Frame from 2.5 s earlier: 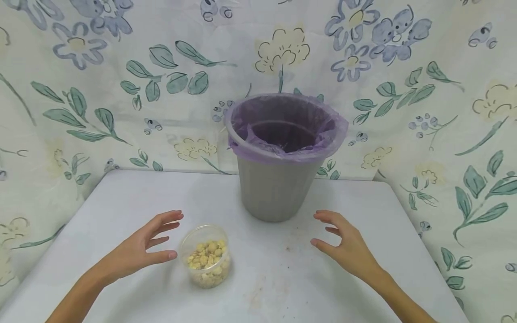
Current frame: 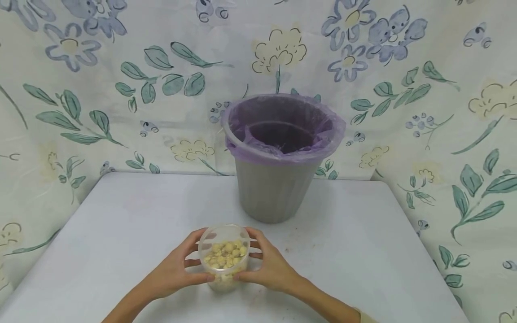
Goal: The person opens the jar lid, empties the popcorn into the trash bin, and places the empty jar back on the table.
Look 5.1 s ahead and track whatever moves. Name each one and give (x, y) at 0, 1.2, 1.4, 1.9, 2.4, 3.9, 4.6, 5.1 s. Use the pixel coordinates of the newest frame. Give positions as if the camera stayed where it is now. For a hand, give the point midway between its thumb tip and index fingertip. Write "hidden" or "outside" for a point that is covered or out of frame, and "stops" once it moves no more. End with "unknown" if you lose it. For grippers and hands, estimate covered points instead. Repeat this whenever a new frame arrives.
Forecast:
clear plastic jar: (225, 257) (270, 241) (275, 243) (282, 247) (283, 246) (289, 231) (285, 241) (288, 232)
clear round plastic lid: (224, 247) (271, 228) (276, 229) (285, 233) (286, 232) (292, 220) (288, 229) (290, 220)
yellow popcorn: (225, 258) (270, 243) (275, 245) (283, 248) (285, 246) (289, 234) (284, 245) (287, 235)
left hand: (204, 249) (244, 230) (250, 225) (272, 231) (273, 228) (273, 216) (269, 219) (271, 215)
right hand: (225, 249) (256, 235) (262, 235) (272, 239) (270, 235) (275, 225) (272, 233) (273, 227)

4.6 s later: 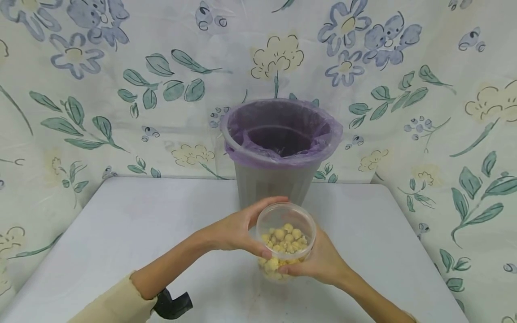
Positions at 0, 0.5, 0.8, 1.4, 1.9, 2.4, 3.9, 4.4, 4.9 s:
clear round plastic lid: (286, 231) (288, 222) (287, 227) (288, 225) (287, 230) (289, 223) (287, 232) (288, 228) (280, 220)

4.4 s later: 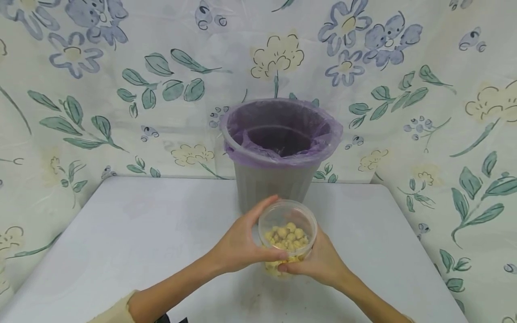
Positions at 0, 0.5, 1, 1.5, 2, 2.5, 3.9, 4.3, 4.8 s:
clear plastic jar: (285, 240) (290, 241) (304, 240) (319, 236) (334, 226) (347, 213) (365, 168) (366, 156) (375, 137)
clear round plastic lid: (288, 228) (280, 220) (234, 215) (218, 254) (214, 262) stops
yellow popcorn: (285, 242) (288, 244) (304, 243) (317, 241) (330, 232) (343, 220) (359, 176) (361, 164) (371, 145)
left hand: (269, 222) (262, 217) (219, 211) (204, 238) (199, 257) (200, 247) (217, 131) (228, 121) unknown
right hand: (271, 235) (273, 234) (289, 232) (304, 228) (320, 219) (332, 205) (349, 160) (352, 147) (358, 129)

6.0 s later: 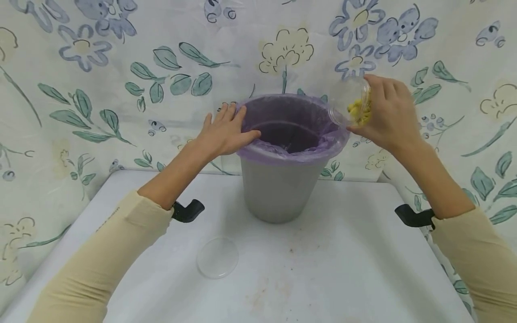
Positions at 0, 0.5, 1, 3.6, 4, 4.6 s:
clear plastic jar: (355, 103) (353, 101) (351, 102) (344, 95) (344, 93) (353, 98)
yellow popcorn: (360, 110) (349, 114) (344, 113) (316, 130) hidden hidden
right hand: (342, 105) (336, 103) (335, 102) (320, 98) (320, 100) (337, 99)

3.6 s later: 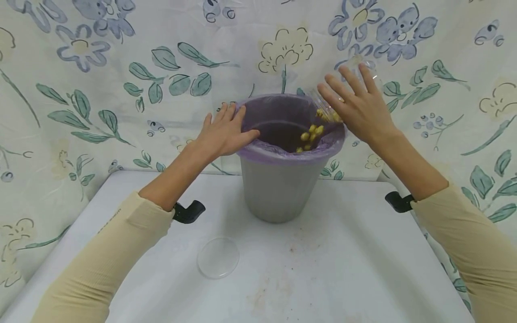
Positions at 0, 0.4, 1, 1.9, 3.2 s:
clear plastic jar: (343, 94) (343, 93) (353, 97) (389, 178) (370, 248)
right hand: (320, 98) (319, 100) (336, 98) (375, 170) (359, 242)

